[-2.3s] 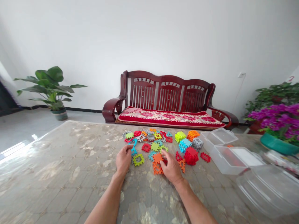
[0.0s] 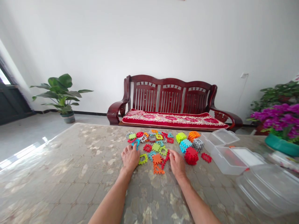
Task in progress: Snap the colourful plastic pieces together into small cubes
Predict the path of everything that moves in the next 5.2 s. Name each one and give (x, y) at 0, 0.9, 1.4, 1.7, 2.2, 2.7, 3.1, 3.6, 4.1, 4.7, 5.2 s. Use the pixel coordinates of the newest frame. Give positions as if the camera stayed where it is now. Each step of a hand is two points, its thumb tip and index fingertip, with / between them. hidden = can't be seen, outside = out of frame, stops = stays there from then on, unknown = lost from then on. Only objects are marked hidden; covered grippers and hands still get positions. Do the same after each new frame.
blue square frame piece: (136, 142) (142, 141) (156, 150) (156, 150) (156, 150) (155, 148) (164, 143) (186, 139) (185, 141) stops
left hand: (137, 150)/(136, 144) (143, 145)/(143, 145) (149, 143)/(150, 143) (128, 149)/(130, 146) (127, 147)/(129, 144) stops
right hand: (172, 154)/(169, 151) (171, 156)/(168, 152) (171, 157)/(168, 152) (171, 157)/(168, 152) (158, 153)/(160, 146) (156, 153)/(157, 146) (165, 145)/(168, 135) (188, 139)/(193, 131) (184, 141)/(189, 139) (184, 142)/(188, 140) (187, 144)/(193, 138)

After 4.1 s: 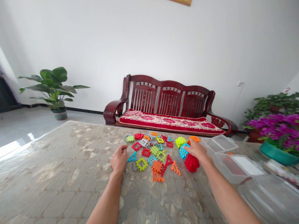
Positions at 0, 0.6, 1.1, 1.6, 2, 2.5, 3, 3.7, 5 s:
right hand: (185, 146)/(189, 144) (184, 147)/(188, 145) (189, 150)/(194, 144) (188, 162)/(194, 148) (188, 156)/(195, 146) (190, 157)/(199, 150) (209, 163)/(210, 157) (206, 170)/(206, 164) (206, 167)/(213, 163)

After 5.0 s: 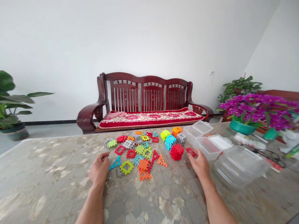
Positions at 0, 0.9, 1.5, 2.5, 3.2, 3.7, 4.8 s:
red square frame piece: (191, 152) (181, 147) stops
right hand: (189, 153)/(194, 148) (180, 148)/(184, 141) (159, 162)/(155, 154) (147, 145)/(148, 141) (156, 143)/(153, 139) (141, 144)/(139, 138) (147, 152)/(146, 144)

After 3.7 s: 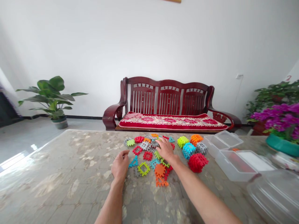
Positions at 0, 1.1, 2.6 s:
grey square plastic piece: hidden (165, 151) (202, 143)
right hand: (158, 148)/(156, 140) (163, 156)/(163, 148) (201, 143)/(204, 137)

